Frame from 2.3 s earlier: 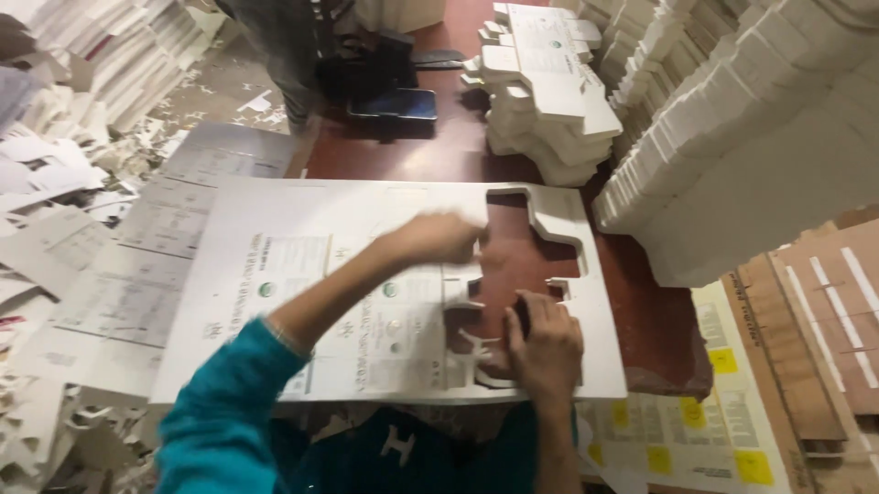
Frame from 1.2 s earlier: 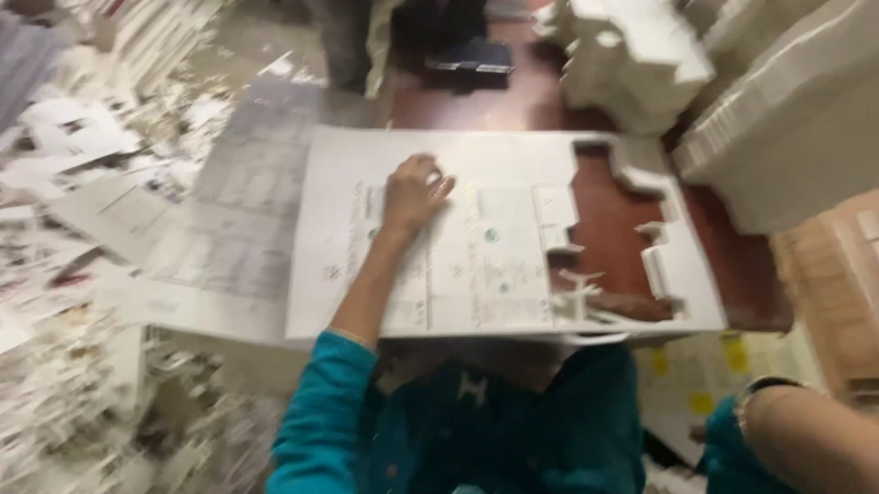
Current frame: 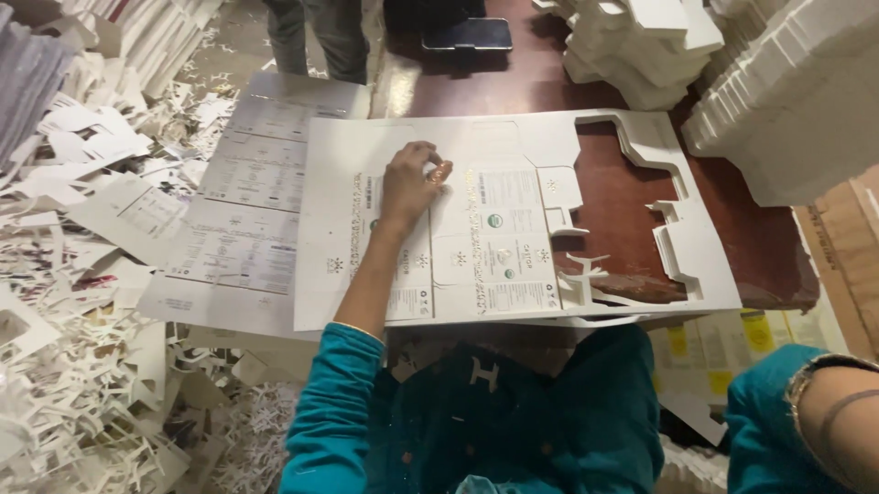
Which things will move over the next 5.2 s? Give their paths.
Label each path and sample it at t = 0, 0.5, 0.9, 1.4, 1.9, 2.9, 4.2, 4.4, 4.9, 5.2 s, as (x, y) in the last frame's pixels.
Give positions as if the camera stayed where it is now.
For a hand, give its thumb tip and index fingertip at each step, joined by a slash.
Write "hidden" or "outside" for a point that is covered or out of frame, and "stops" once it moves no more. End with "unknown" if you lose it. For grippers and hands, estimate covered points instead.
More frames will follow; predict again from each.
left hand: (450, 168)/(440, 168) (450, 168)/(440, 167) (453, 168)/(442, 165) (453, 166)/(443, 164) (453, 168)/(442, 167) (452, 169)/(443, 167) (448, 171)/(437, 169) (449, 169)/(438, 167) (457, 163)/(444, 156) (469, 144)/(434, 132)

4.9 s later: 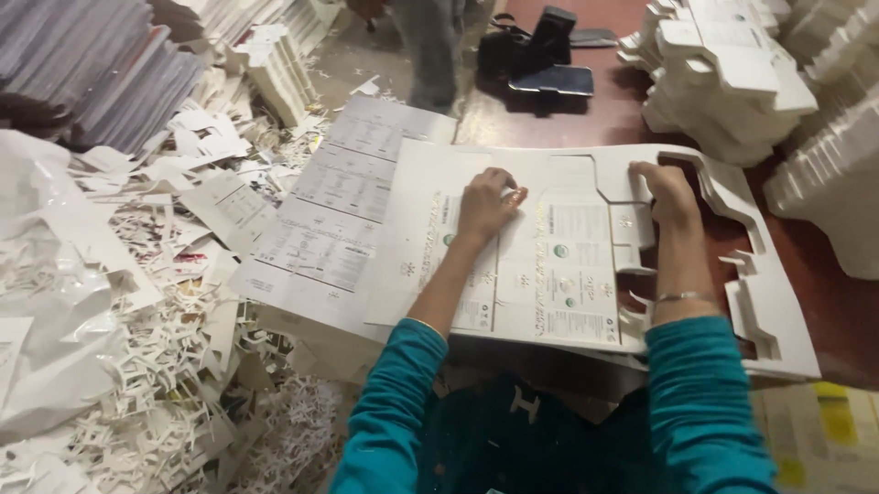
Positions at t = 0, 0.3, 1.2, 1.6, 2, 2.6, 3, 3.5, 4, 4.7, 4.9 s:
stack of die-cut printed cardboard sheets: (570, 254) (570, 254) (562, 254) (552, 260) (558, 249) (565, 253) (565, 244) (566, 252) (561, 255) (547, 256) (544, 255)
left hand: (527, 193)/(515, 186) (541, 177)/(508, 163) (569, 146)/(542, 156) (579, 148)/(545, 164) (583, 137)/(557, 146) (594, 125)/(573, 148) (607, 137)/(578, 144) (596, 139)/(571, 148) (588, 134)/(561, 158) (576, 138)/(550, 158) (579, 140)/(550, 158)
right hand: (629, 152)/(625, 162) (658, 141)/(636, 149) (577, 164)/(586, 153) (428, 165)/(391, 109) (466, 135)/(456, 105) (626, 123)/(620, 151) (628, 115)/(621, 143) (636, 138)/(650, 166) (603, 175)/(607, 202) (619, 189)/(642, 215) (597, 195)/(630, 217)

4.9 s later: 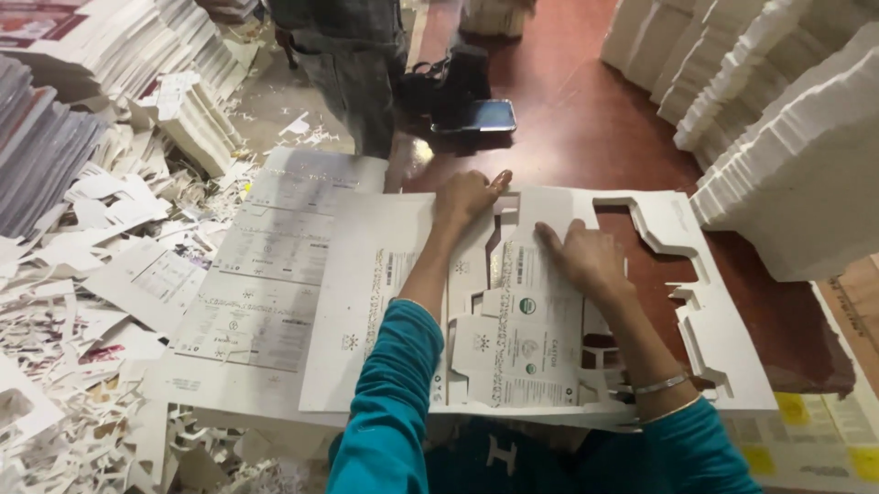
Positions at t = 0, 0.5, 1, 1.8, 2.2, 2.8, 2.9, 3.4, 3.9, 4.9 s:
stack of die-cut printed cardboard sheets: (494, 299) (496, 304) (492, 303) (462, 288) (461, 292) (461, 292) (461, 292) (461, 292) (461, 292) (469, 294)
bundle of white printed carton blanks: (533, 305) (533, 308) (528, 306) (514, 278) (517, 273) (521, 283) (523, 282) (533, 287) (523, 283) (525, 291)
left hand: (511, 175)/(485, 193) (513, 170)/(485, 194) (513, 175)/(485, 194) (494, 156)/(515, 152) (504, 176)/(508, 161) (518, 181)/(518, 167) (520, 184)/(511, 164) (526, 176)/(529, 134) (531, 176)/(544, 148) (532, 183)/(534, 184)
right hand: (537, 230)/(573, 245) (540, 241)/(588, 246) (517, 248)/(570, 245) (511, 207)/(546, 203) (623, 262)/(604, 267) (608, 251)/(589, 244) (612, 248)/(596, 238) (614, 235)/(598, 234) (592, 290)/(581, 278) (597, 307)/(595, 284)

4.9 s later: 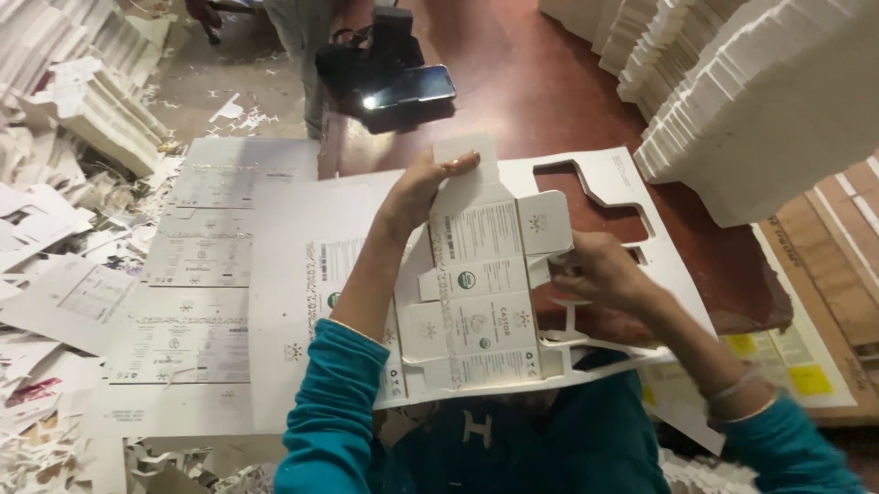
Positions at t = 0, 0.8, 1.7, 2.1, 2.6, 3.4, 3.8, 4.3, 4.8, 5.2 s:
stack of die-cut printed cardboard sheets: (419, 281) (422, 252) (451, 254) (430, 254) (430, 254) (430, 254) (430, 254) (430, 254) (455, 272) (459, 268)
bundle of white printed carton blanks: (481, 268) (451, 213) (234, 222) (163, 204) (485, 368) (711, 153) outside (510, 17) (500, 39) (500, 39)
left hand: (476, 153)/(478, 154) (403, 97)/(387, 98) (126, 276)/(113, 262) (1, 297)/outside (344, 173)/(327, 173) (533, 222)/(517, 202) (447, 105)/(386, 11) (259, 328)/(223, 330) (310, 321)/(286, 320) (297, 257)/(257, 232)
right hand: (554, 275)/(549, 251) (546, 302)/(548, 227) (522, 238)/(535, 251) (507, 243)/(546, 196) (516, 248)/(565, 136) (629, 199)/(730, 68) outside (548, 43)/(563, 51) (462, 211)/(459, 220) (436, 239)/(437, 232)

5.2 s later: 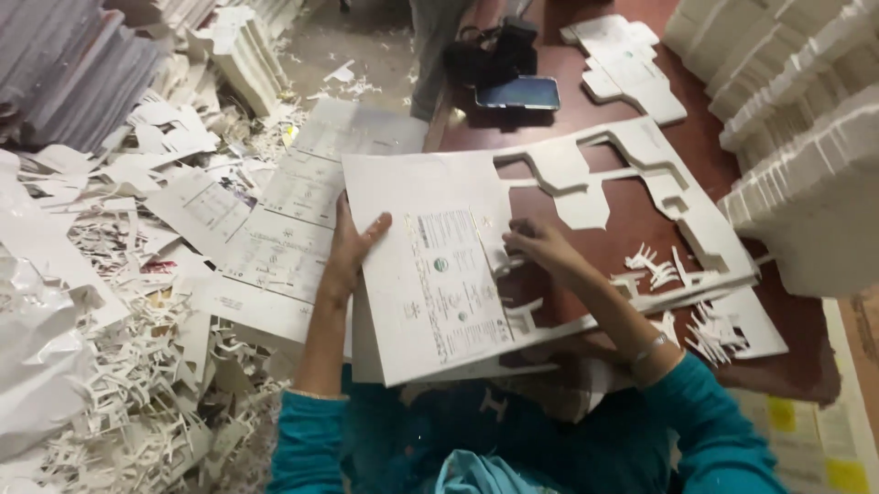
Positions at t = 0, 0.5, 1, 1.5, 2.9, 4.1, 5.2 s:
stack of die-cut printed cardboard sheets: (522, 261) (523, 263) (540, 301) (536, 313) (518, 356) (519, 326) (543, 288)
left hand: (391, 215)/(362, 187) (345, 270)/(376, 272) (429, 377)/(419, 353) (418, 336)/(364, 306) (409, 354)/(409, 362) (379, 302)/(382, 298) (421, 228)/(433, 212)
right hand: (507, 232)/(508, 226) (513, 219)/(511, 231) (531, 255)/(548, 232) (501, 270)/(505, 245) (432, 337)/(421, 353) (478, 184)/(472, 207) (496, 126)/(499, 133)

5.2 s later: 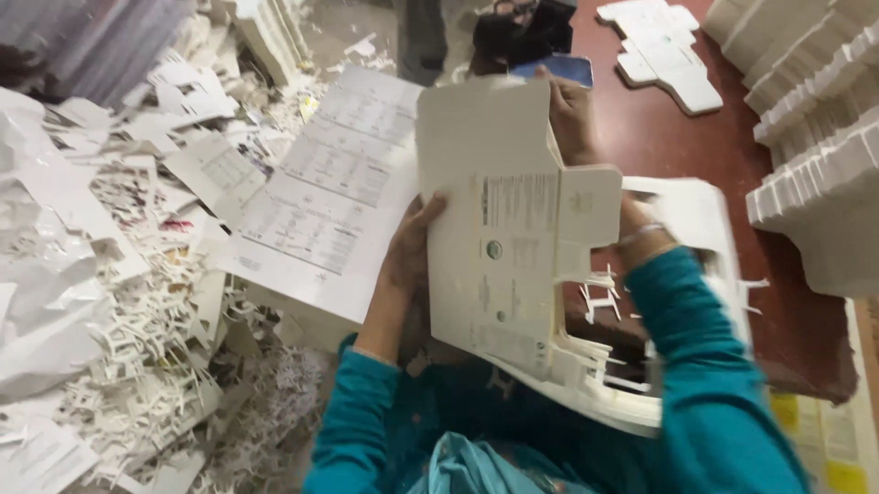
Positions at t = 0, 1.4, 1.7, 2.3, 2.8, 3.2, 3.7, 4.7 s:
stack of die-cut printed cardboard sheets: (563, 268) (592, 333) (591, 325) (575, 326) (592, 337) (592, 328) (599, 315) (491, 215)
bundle of white printed carton blanks: hidden hidden hidden hidden (509, 378) (489, 381) (491, 384) (674, 314)
left hand: (445, 199)/(457, 185) (417, 333)/(454, 326) (427, 331)/(464, 325) (408, 340)/(449, 329) (410, 333)/(443, 322) (419, 278)/(406, 263) (437, 254)/(455, 291) (273, 97)/(293, 129)
right hand: (529, 100)/(531, 108) (522, 353)/(530, 311) (557, 287)/(533, 275) (520, 270)/(526, 244) (515, 312)/(536, 297) (490, 314)/(506, 307) (493, 344)/(494, 339) (805, 335)/(778, 310)

